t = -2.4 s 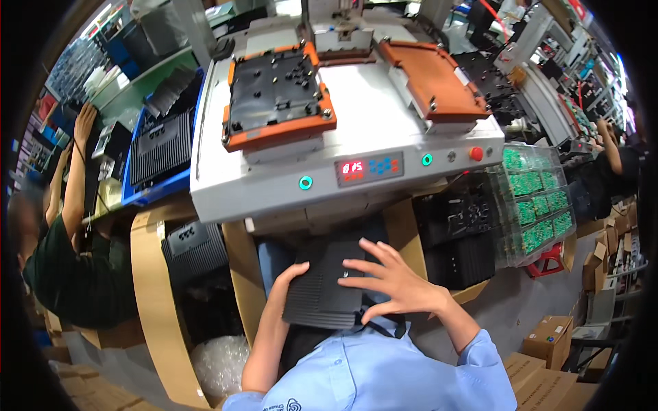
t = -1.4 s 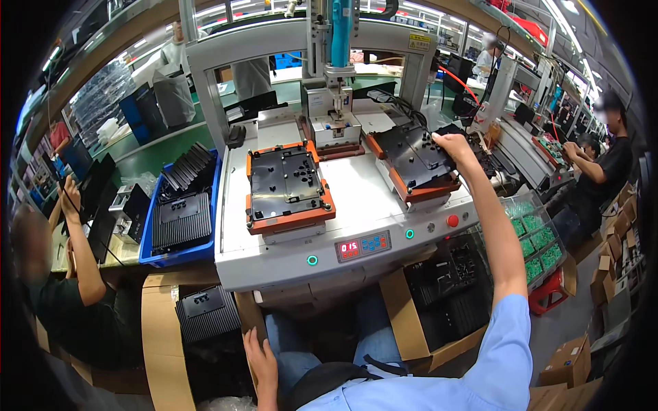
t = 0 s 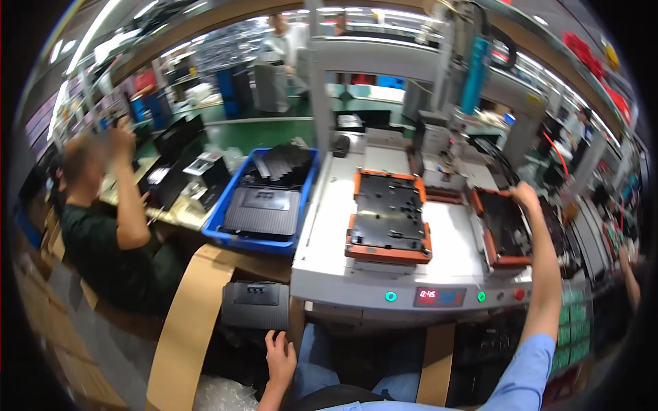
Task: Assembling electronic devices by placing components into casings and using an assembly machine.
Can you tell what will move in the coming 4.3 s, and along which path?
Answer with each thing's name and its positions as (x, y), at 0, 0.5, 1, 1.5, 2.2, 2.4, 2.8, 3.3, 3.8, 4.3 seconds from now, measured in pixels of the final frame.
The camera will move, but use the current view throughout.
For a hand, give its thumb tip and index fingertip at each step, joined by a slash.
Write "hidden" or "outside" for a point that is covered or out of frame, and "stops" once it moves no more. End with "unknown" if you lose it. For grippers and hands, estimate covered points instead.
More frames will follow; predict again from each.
black ribbed casing: (506, 223) (495, 200) stops
left hand: (292, 344)/(284, 333) (286, 345)/(276, 333) (288, 345)/(279, 334) (285, 344)/(277, 332) (285, 344)/(277, 332) (283, 344)/(274, 332) stops
right hand: (512, 190)/(518, 192) (523, 222)/(529, 227) (534, 246)/(534, 248) (503, 285)/(524, 267) (472, 303)/(480, 292) (449, 284)/(456, 270) (425, 235)/(434, 221) (410, 169)/(422, 180) (422, 218)/(422, 227) (404, 210)/(421, 194)

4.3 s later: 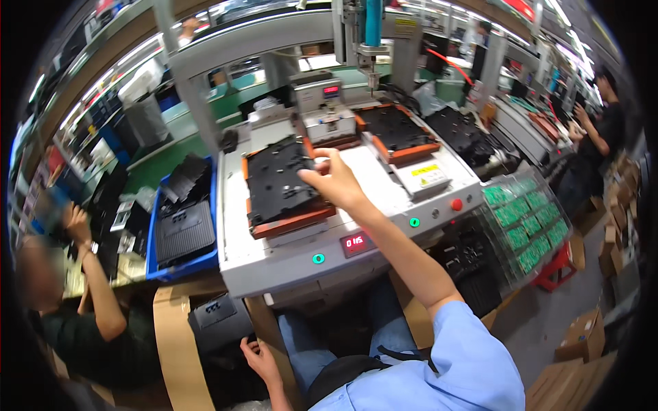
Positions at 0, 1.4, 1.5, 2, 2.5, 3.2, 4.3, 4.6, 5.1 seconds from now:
black ribbed casing: (282, 179) (471, 126) (471, 126) hidden hidden hidden hidden hidden hidden
black ribbed casing: hidden hidden hidden hidden hidden hidden (320, 344) (323, 345) (294, 345)
left hand: (261, 343)/(247, 337) (244, 346)/(248, 344) (246, 347)/(251, 345) (253, 367)/(244, 367) (288, 396)/(278, 396) (278, 393)/(264, 383) (290, 349)/(296, 344) (308, 340)/(319, 330) (311, 340)/(330, 341)
right hand: (299, 175)/(314, 153) (492, 151)/(491, 144) (496, 154)/(494, 148) (493, 211)/(489, 207) (415, 272)/(408, 267) (431, 288)/(426, 284) (443, 324)/(455, 303) (482, 268)/(477, 267) (471, 252)/(472, 228)

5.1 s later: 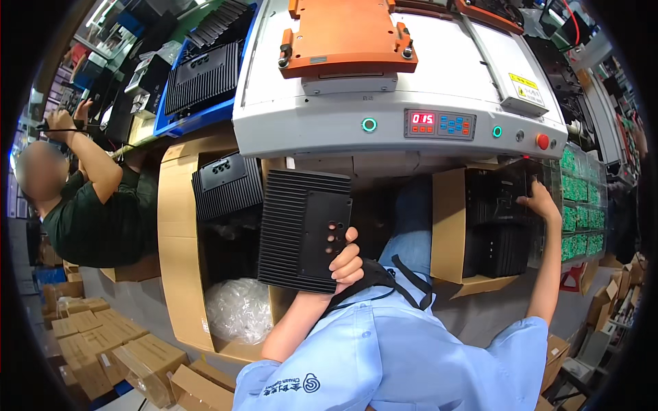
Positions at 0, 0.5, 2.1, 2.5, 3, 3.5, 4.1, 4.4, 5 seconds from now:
black ribbed casing: (304, 230) (312, 244) (337, 253) (362, 228) (366, 230) (378, 227) (384, 226) (385, 230) (392, 231)
flat black cover plate: hidden hidden hidden hidden hidden (478, 248) (412, 212) (412, 218) (417, 225)
small black insert: hidden (536, 189) (372, 234) (398, 219) (392, 225) (408, 225) hidden hidden hidden
left hand: (327, 228)/(349, 238) (328, 235)/(353, 231) (373, 223)/(368, 197) (343, 231)/(349, 216) (351, 230)/(353, 220) (373, 241)/(366, 221) (385, 242)/(379, 219) (384, 249)/(376, 225) (392, 250)/(388, 229)
right hand: (520, 201)/(529, 177) (536, 188)/(539, 180) (376, 243)/(372, 221) (396, 226)/(400, 211) (462, 249)/(479, 237) (476, 242)/(481, 236) (401, 215)/(414, 185) (398, 224)/(412, 195) (406, 228)/(429, 198)

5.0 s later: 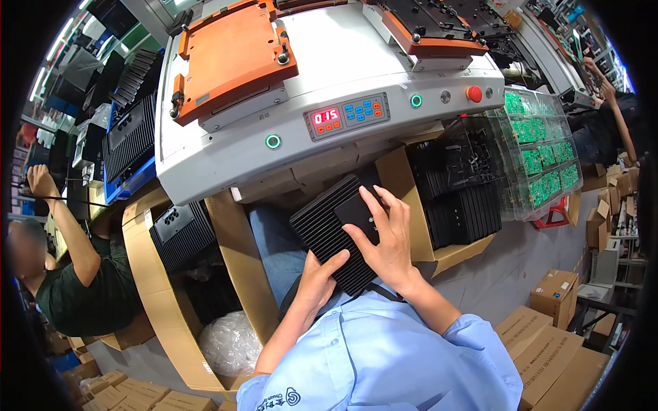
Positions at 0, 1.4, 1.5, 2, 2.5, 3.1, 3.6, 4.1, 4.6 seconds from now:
black ribbed casing: (339, 234) (337, 245) (334, 246) (335, 253) (346, 240) (333, 243) (128, 184) (184, 46) (190, 54)
flat black cover plate: (361, 222) (362, 241) (360, 244) (357, 249) (368, 237) hidden hidden hidden hidden
left hand: (346, 253)/(339, 231) (337, 254)/(331, 233) (334, 254)/(328, 234) (337, 259)/(329, 238) (328, 248)/(319, 224) (327, 250)/(329, 228) (265, 233)/(265, 197) (238, 249)/(235, 240) (235, 247)/(234, 238)
right hand: (352, 228)/(364, 192) (350, 227)/(365, 184) (345, 238)/(362, 185) (343, 241)/(363, 188) (357, 220)/(362, 205) (369, 211)/(363, 205) (361, 54)/(360, 72) outside/(285, 10) (275, 17)/(305, 24)

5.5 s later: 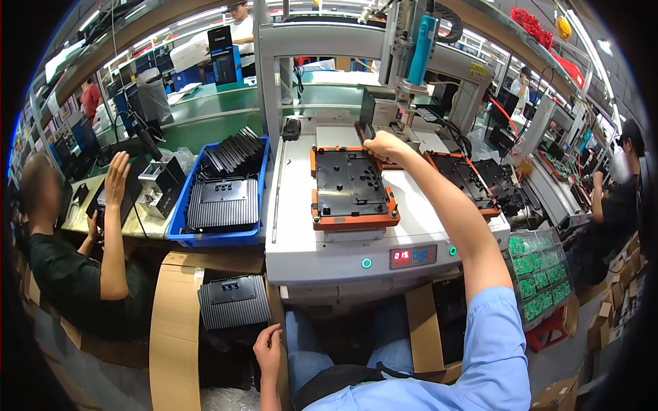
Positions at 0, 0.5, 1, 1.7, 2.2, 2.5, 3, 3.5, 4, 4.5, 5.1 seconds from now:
black ribbed casing: (467, 180) (467, 180) (467, 180) (467, 180) (467, 180) (467, 180) (467, 180) (467, 180) (467, 180) (467, 180) (455, 171)
left hand: (276, 333)/(278, 327) (278, 331)/(279, 326) (277, 332)/(278, 327) (277, 332)/(279, 327) (277, 332)/(279, 327) (272, 333)/(275, 328) (271, 332)/(273, 327) (261, 329)/(263, 324) (262, 329)/(265, 324) (259, 329)/(261, 323) (275, 371)/(265, 355)
right hand: (365, 145)/(373, 154) (366, 152)/(369, 160) (361, 146)/(368, 158) (386, 209)/(390, 205) (357, 284)/(375, 252) (349, 291)/(365, 264) (440, 258)/(444, 246) (479, 253)/(481, 246) (491, 193)/(491, 198) (459, 154)/(464, 158) (474, 172)/(477, 182)

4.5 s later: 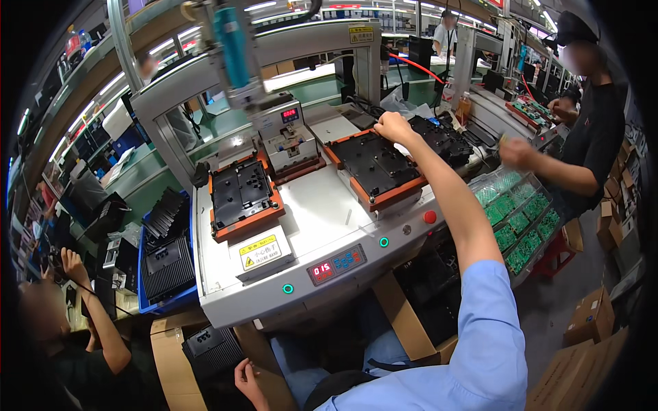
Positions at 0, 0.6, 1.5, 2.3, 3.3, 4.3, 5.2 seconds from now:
black ribbed casing: (374, 162) (358, 154) (456, 144) hidden hidden hidden hidden
black ribbed casing: hidden hidden hidden hidden hidden (274, 370) (307, 365)
small black insert: hidden hidden hidden hidden hidden (454, 243) (338, 336)
left hand: (246, 365)/(245, 359) (269, 399)/(257, 388) (275, 357)/(270, 346) (274, 403)/(263, 396) (263, 406)/(254, 399) (292, 366)/(311, 351) (323, 350)/(331, 331)
right hand: (374, 126)/(382, 128) (386, 144)/(397, 152) (477, 139)/(473, 146) (462, 254)/(457, 251) (379, 343)/(376, 340) (458, 246)/(461, 240) (353, 342)/(345, 329)

